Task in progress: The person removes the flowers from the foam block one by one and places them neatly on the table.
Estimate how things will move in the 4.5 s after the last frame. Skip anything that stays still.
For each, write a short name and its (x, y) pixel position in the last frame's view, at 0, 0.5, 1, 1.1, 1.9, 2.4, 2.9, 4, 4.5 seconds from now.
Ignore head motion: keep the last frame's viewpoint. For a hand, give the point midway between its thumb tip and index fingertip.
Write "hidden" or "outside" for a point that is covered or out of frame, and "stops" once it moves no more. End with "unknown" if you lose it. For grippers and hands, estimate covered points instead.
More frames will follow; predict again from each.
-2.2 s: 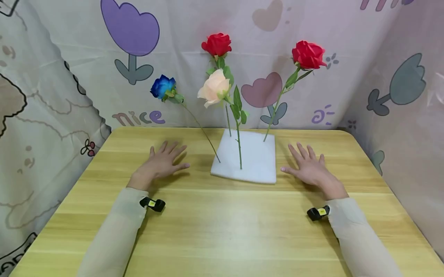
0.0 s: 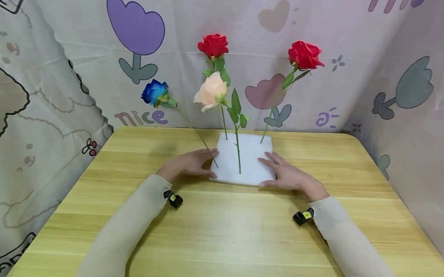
white foam block: (243, 159) (237, 160) (230, 160) stops
blue rose: (173, 107) (162, 110) (151, 114) (152, 112) (152, 112) (152, 112) (151, 112) (155, 110) (157, 103)
peach rose: (230, 111) (221, 112) (211, 113) stops
red rose: (217, 66) (205, 67) (192, 68) stops
red rose: (288, 81) (277, 80) (266, 79) stops

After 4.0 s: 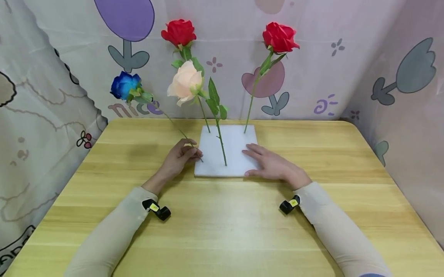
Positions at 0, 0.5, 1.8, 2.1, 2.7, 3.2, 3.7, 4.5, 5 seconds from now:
blue rose: (148, 101) (150, 94) (140, 84) (145, 85) (159, 96) (183, 115) (188, 124) (192, 136) (196, 138)
left hand: (191, 147) (190, 144) (179, 138) (176, 142) (175, 150) (175, 156) (177, 161) (179, 168) (183, 171)

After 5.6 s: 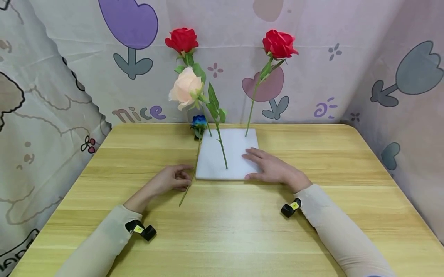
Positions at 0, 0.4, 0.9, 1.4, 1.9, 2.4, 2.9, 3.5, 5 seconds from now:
left hand: (186, 176) (184, 175) (184, 172) (191, 164) (203, 156) (218, 156) (224, 161) (223, 159) (224, 156)

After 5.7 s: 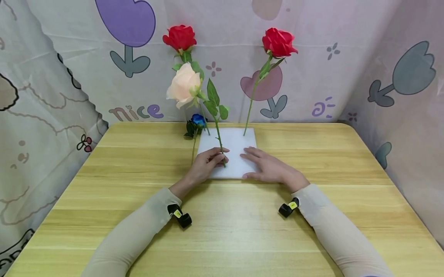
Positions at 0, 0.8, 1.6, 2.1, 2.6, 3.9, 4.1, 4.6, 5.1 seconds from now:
peach rose: (207, 103) (206, 95) (209, 91) (201, 91) (189, 93) (173, 105) (172, 105) (169, 109) (171, 115)
left hand: (222, 155) (221, 150) (219, 148) (211, 149) (198, 152) (180, 160) (179, 160) (174, 161) (173, 165)

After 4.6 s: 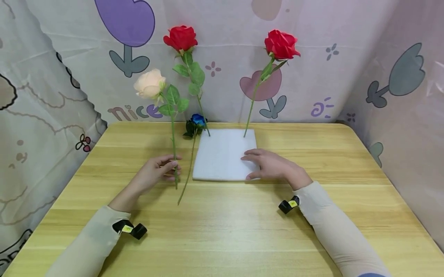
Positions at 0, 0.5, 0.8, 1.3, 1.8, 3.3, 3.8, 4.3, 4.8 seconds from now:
peach rose: (169, 109) (171, 115) (173, 120) (174, 131) (180, 138) (186, 151) stops
left hand: (173, 161) (172, 165) (170, 170) (168, 177) (169, 177) (173, 179) (170, 177) (173, 169) (178, 153)

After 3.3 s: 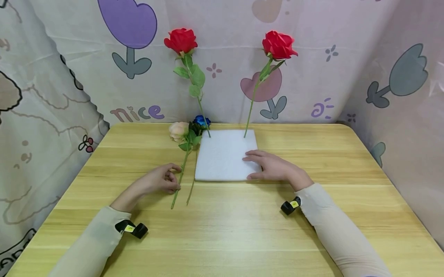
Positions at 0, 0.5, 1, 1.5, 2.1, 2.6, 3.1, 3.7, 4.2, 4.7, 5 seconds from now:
left hand: (174, 179) (172, 177) (175, 169) (180, 153) (187, 136) (192, 128) (198, 123) (204, 124) stops

